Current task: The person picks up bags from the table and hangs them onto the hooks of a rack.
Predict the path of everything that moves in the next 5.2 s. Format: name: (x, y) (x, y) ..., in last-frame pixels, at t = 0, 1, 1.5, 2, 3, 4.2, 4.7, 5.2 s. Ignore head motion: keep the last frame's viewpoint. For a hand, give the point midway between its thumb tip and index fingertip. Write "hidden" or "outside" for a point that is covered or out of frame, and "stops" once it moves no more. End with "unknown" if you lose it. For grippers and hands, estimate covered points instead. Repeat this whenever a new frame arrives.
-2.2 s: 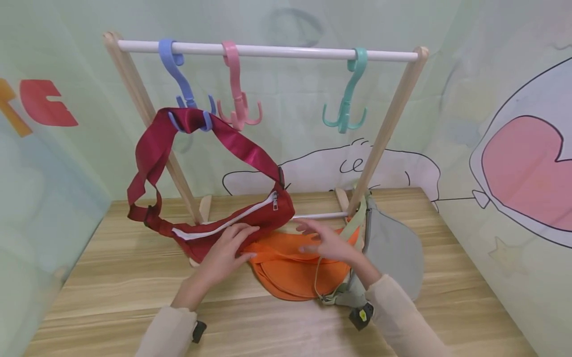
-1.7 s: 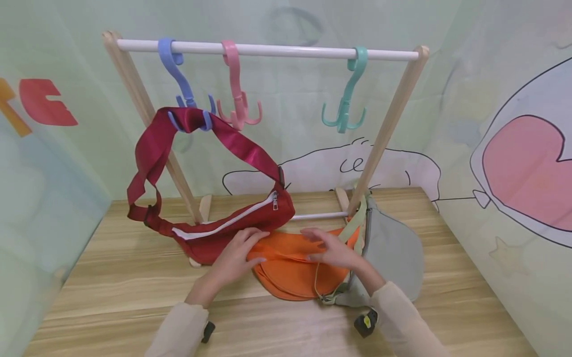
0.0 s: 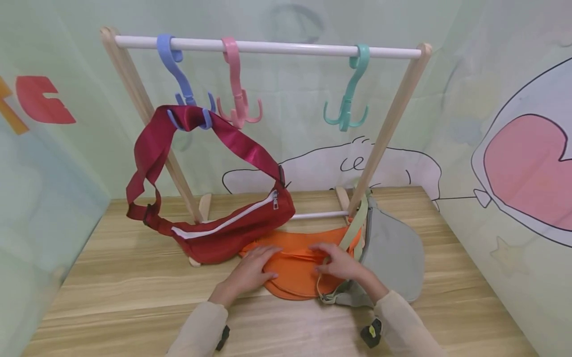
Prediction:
orange crossbody bag: (296, 264) (296, 264) (296, 264) (297, 264) (296, 268) (298, 274) (296, 278) (295, 282)
left hand: (270, 260) (269, 261) (269, 261) (268, 263) (265, 263) (267, 253) (266, 246) (266, 237)
right hand: (300, 257) (306, 260) (307, 260) (308, 262) (311, 264) (318, 254) (319, 244) (318, 237)

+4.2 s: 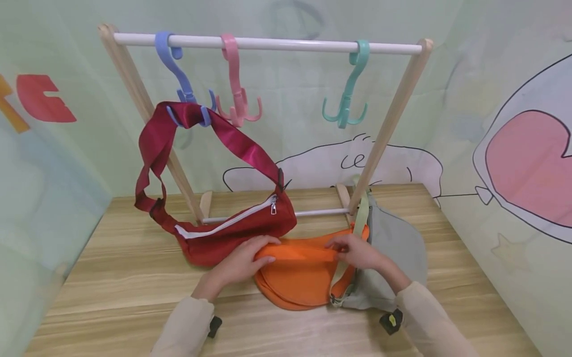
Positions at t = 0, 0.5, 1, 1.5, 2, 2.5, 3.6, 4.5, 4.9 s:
orange crossbody bag: (299, 272) (297, 275) (295, 279) (294, 280) (293, 281) (292, 282) (287, 274) (286, 271) (282, 263)
left hand: (267, 251) (267, 243) (266, 235) (264, 225) (260, 220) (255, 214) (233, 201) (226, 196) (222, 190)
right hand: (318, 251) (320, 242) (318, 235) (318, 223) (315, 220) (315, 216) (322, 199) (321, 200) (319, 190)

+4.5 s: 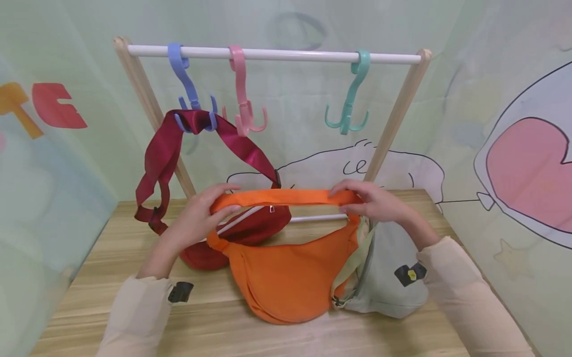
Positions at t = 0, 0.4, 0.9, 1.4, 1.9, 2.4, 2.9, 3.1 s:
orange crossbody bag: (289, 274) (285, 266) (278, 255) (274, 246) (271, 242) (271, 240) stops
left hand: (231, 199) (227, 194) (220, 187) (211, 181) (209, 181) (211, 182) (209, 180) (207, 177)
right hand: (324, 204) (321, 194) (312, 176) (301, 159) (291, 148) (287, 139) (282, 131) (282, 130)

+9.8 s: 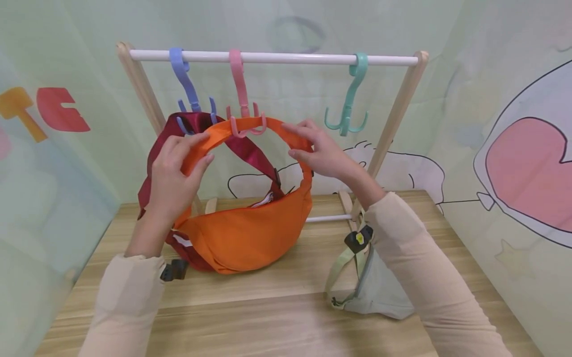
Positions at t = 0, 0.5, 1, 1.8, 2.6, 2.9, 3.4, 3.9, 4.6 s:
left hand: (201, 147) (204, 152) (208, 158) (209, 163) (206, 163) (206, 162) (212, 160) (223, 161) (234, 171)
right hand: (275, 141) (273, 144) (273, 148) (275, 152) (281, 153) (284, 153) (292, 155) (300, 159) (306, 170)

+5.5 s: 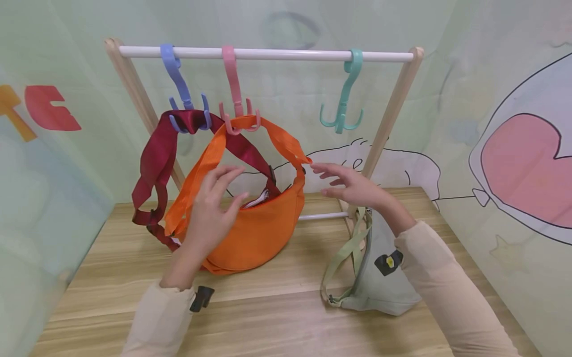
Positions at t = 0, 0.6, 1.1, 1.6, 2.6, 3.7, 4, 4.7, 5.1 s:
left hand: (237, 182) (242, 191) (245, 199) (253, 208) (278, 230) (299, 252) (302, 256) (314, 258) (320, 256)
right hand: (305, 180) (308, 187) (313, 193) (323, 203) (340, 215) (347, 226) (345, 230) stops

